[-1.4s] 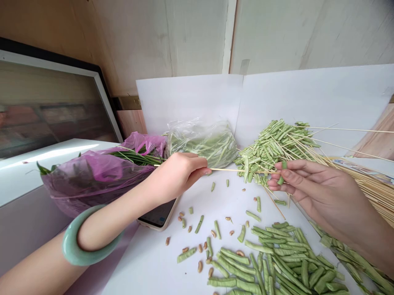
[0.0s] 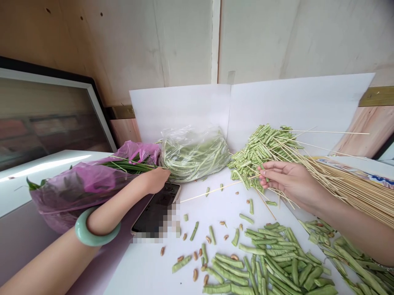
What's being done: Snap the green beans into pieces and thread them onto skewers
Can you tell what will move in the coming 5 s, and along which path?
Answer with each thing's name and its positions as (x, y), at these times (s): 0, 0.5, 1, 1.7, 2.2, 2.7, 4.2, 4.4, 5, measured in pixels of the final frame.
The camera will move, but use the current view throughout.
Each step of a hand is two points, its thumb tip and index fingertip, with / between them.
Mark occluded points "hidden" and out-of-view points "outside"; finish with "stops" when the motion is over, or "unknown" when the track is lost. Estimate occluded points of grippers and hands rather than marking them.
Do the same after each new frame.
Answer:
thin bamboo skewer: (219, 189) (219, 189) (219, 189) (218, 190) (234, 220) (245, 224) (214, 229) (227, 228) (227, 228)
short green bean piece: (263, 173) (263, 173) (262, 173) (263, 172) (269, 172) (271, 186) hidden hidden hidden
right hand: (257, 174)/(259, 170) (256, 173)/(258, 170) (256, 173)/(258, 171) (259, 171)/(259, 169) (268, 176)/(267, 173) (268, 191)/(267, 189) (265, 179)/(269, 180) (268, 176)/(270, 177) (264, 178)/(267, 179)

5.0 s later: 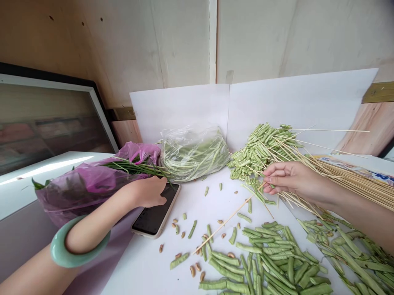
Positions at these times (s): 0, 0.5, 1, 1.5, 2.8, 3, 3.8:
left hand: (162, 197)/(162, 192) (140, 228)/(141, 219) (140, 226)/(138, 219) (141, 231)/(141, 224) unknown

